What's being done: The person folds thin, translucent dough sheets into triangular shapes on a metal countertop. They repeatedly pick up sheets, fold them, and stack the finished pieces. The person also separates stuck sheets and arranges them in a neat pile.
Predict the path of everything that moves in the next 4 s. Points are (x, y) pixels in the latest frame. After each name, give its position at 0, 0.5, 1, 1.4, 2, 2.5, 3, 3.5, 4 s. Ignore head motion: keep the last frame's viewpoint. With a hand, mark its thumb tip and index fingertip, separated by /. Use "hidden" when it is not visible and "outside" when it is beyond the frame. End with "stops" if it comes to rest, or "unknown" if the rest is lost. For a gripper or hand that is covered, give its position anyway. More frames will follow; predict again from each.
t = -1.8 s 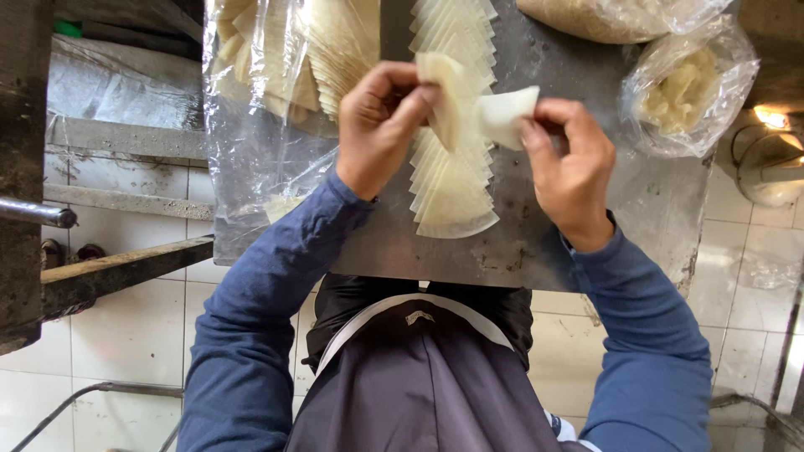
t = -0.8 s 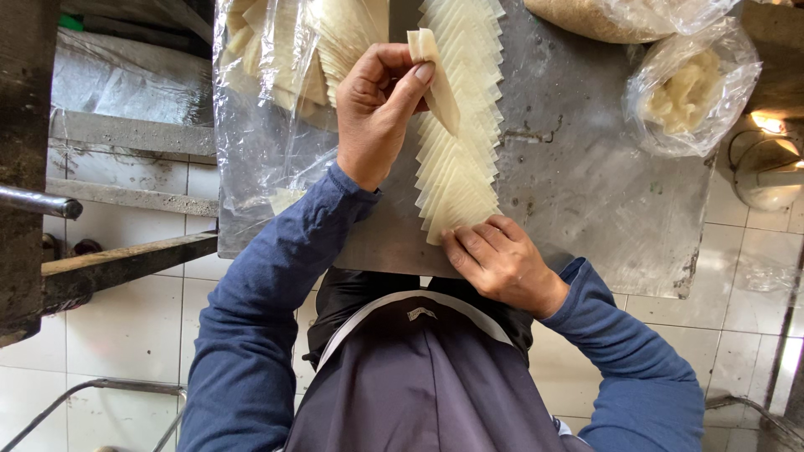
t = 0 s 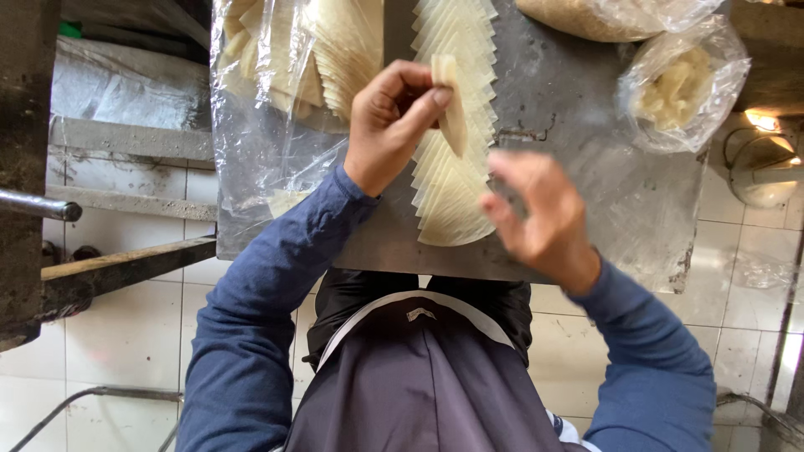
small bunch of thin dough sheets: (448, 103) (464, 130) (437, 88) (438, 90) (472, 120) (498, 127) (456, 226) (456, 231) (453, 239)
thin triangular dough sheet: hidden (498, 118) (452, 216) (455, 224) (460, 230) (460, 230) hidden hidden hidden
small pale dough scrap: (288, 201) (288, 201) (288, 201) (288, 201) (288, 201) (288, 201) (288, 201) (288, 201) (283, 241)
left hand: (442, 95)/(444, 85) (465, 115)/(463, 106) (426, 73)/(423, 63) (430, 75)/(428, 65) (456, 102)/(462, 103) (451, 92)/(466, 97) (431, 62)/(447, 79) (464, 92)/(457, 92) (454, 192)/(451, 151)
right hand: (475, 200)/(490, 162) (502, 126)/(495, 113) (473, 238)/(460, 209) (461, 254)/(447, 229) (466, 179)/(503, 122) (530, 139)/(526, 128) (457, 257)/(448, 237) (455, 265)/(441, 245) (458, 274)/(458, 243)

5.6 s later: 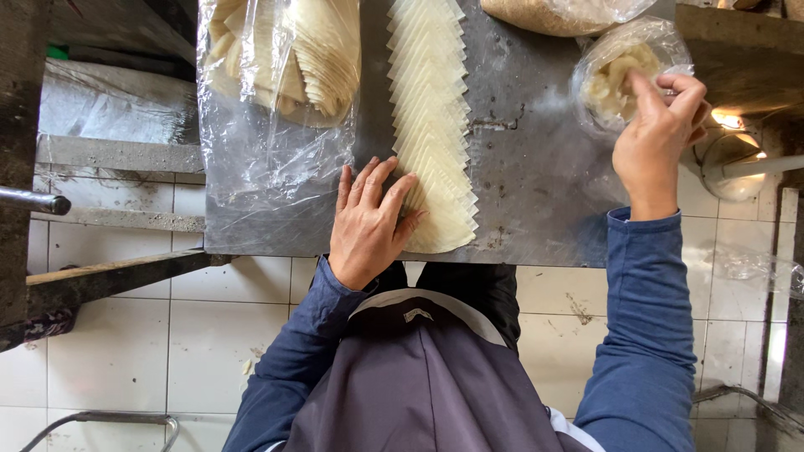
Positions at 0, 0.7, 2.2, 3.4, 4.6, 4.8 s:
left hand: (421, 212)/(410, 175) (425, 212)/(408, 172) (430, 213)/(407, 166) (434, 217)/(413, 158) (390, 143)/(380, 108) (410, 146)/(409, 114)
right hand: (648, 121)/(626, 93) (507, 190)/(494, 162) (450, 195)/(424, 146) (452, 163)/(449, 94) (440, 132)/(430, 91) (438, 132)/(428, 88)

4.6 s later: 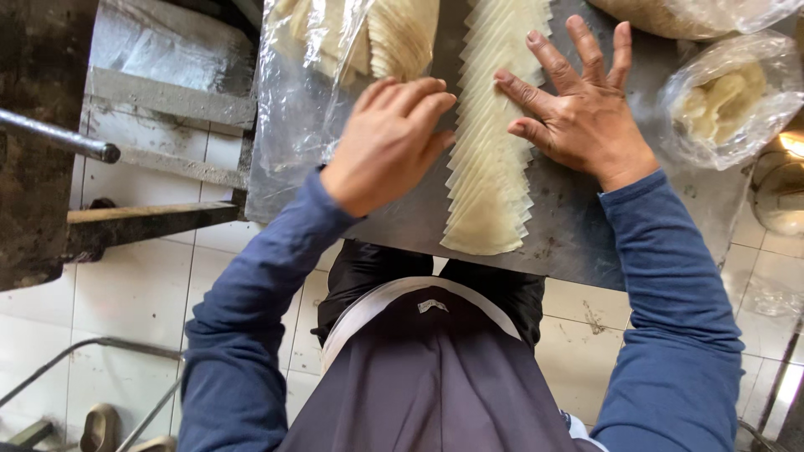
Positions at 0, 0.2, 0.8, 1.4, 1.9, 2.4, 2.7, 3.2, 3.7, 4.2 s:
left hand: (451, 135)/(447, 96) (467, 139)/(473, 105) (472, 141)/(472, 111) (475, 140)/(472, 112) (477, 139)/(475, 109) (474, 140)/(478, 103) (476, 139)/(480, 92) (477, 140)/(480, 91) (476, 136)/(478, 94) (480, 72)/(488, 32)
right hand: (506, 131)/(500, 81) (503, 130)/(499, 79) (504, 122)/(527, 48) (785, 143)/(761, 113) (767, 154)/(733, 137) (572, 113)/(529, 91) (535, 86)/(501, 69) (553, 73)/(523, 64) (549, 63)/(510, 55) (548, 40)/(514, 29)

